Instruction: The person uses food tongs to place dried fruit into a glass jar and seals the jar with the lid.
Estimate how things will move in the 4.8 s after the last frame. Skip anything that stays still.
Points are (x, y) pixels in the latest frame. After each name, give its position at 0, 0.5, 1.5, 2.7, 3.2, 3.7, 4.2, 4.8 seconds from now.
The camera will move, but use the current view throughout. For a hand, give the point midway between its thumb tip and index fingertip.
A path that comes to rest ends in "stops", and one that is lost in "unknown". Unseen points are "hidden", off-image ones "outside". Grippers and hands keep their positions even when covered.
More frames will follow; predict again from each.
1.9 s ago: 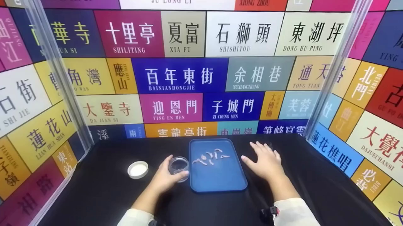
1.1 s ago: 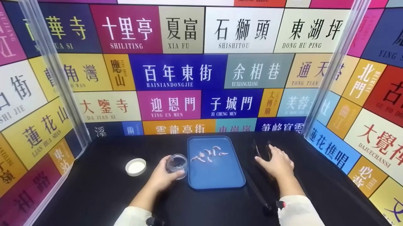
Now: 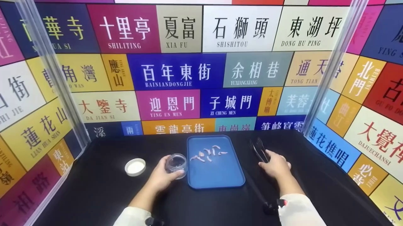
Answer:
black-tipped metal food tongs: (262, 153) (261, 152) (255, 148) (235, 155) (235, 156) (233, 156) (231, 153) (218, 150)
right hand: (267, 153) (268, 153) (264, 149) (246, 154) (245, 156) (244, 159) (242, 154) (229, 151)

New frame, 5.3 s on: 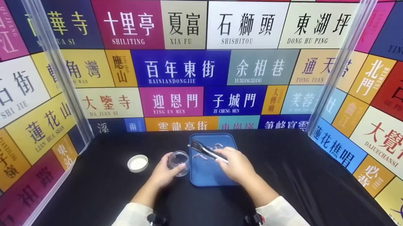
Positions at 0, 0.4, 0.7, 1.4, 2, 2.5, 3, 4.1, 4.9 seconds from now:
black-tipped metal food tongs: (208, 151) (197, 157) (196, 157) (204, 150) (222, 145) (227, 151) (228, 152) (230, 152) (223, 149)
pinkish dried fruit strip: (190, 146) (177, 154) hidden hidden hidden hidden hidden hidden hidden
pinkish dried fruit strip: hidden hidden hidden hidden hidden hidden hidden (214, 147) (207, 143)
right hand: (219, 152) (209, 157) (207, 157) (216, 150) (233, 146) (239, 151) (241, 154) (241, 152) (233, 151)

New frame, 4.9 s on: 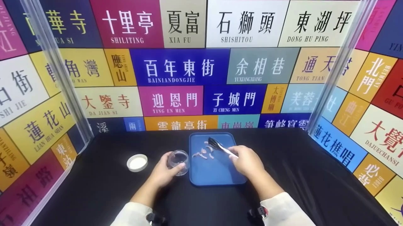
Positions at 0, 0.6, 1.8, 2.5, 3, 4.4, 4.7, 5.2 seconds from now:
black-tipped metal food tongs: (222, 148) (210, 150) (196, 156) (203, 148) (218, 145) (227, 153) (227, 153) (226, 150)
pinkish dried fruit strip: (207, 143) (192, 143) (175, 154) hidden hidden hidden hidden hidden
right hand: (233, 150) (220, 151) (207, 157) (216, 149) (231, 146) (239, 155) (238, 154) (238, 151)

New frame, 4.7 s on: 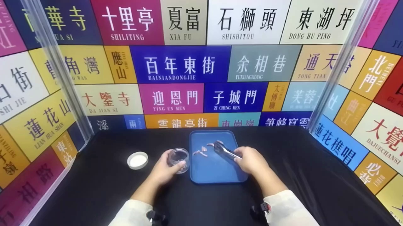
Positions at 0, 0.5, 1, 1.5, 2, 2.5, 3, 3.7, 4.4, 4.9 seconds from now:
black-tipped metal food tongs: (227, 151) (227, 148) (224, 145) (218, 143) (208, 146) (201, 150) (196, 153) (204, 146) (227, 141) (228, 143)
right hand: (239, 152) (238, 149) (236, 147) (230, 146) (219, 148) (211, 151) (207, 154) (216, 147) (239, 143) (240, 145)

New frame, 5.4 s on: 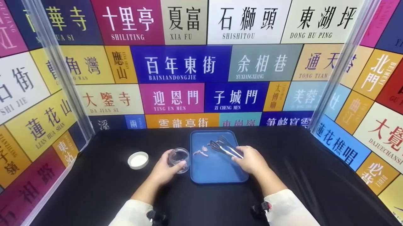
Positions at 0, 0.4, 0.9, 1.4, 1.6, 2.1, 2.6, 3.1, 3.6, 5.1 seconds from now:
black-tipped metal food tongs: (227, 148) (226, 151) (226, 151) (226, 150) (226, 150) (226, 146) (225, 142) (223, 139) (217, 142) (199, 150)
pinkish dried fruit strip: (210, 144) (210, 144) (210, 146) (210, 147) (209, 146) (210, 141) (207, 136) (205, 132) (197, 135) hidden
right hand: (239, 149) (238, 151) (238, 152) (238, 152) (238, 152) (238, 148) (237, 144) (235, 142) (229, 144) (212, 151)

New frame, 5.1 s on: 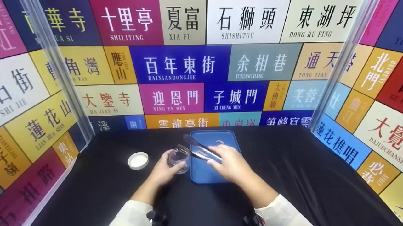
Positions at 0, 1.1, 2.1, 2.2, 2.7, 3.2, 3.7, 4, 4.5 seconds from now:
black-tipped metal food tongs: (198, 150) (232, 144) (234, 148) (233, 147) (231, 145) (224, 142) (219, 141) (215, 142) (206, 147)
pinkish dried fruit strip: (220, 141) hidden (218, 142) (219, 142) (216, 139) (207, 136) (201, 135) (196, 136) (185, 142)
right hand: (212, 151) (244, 146) (244, 149) (244, 149) (243, 147) (237, 144) (232, 143) (227, 144) (219, 149)

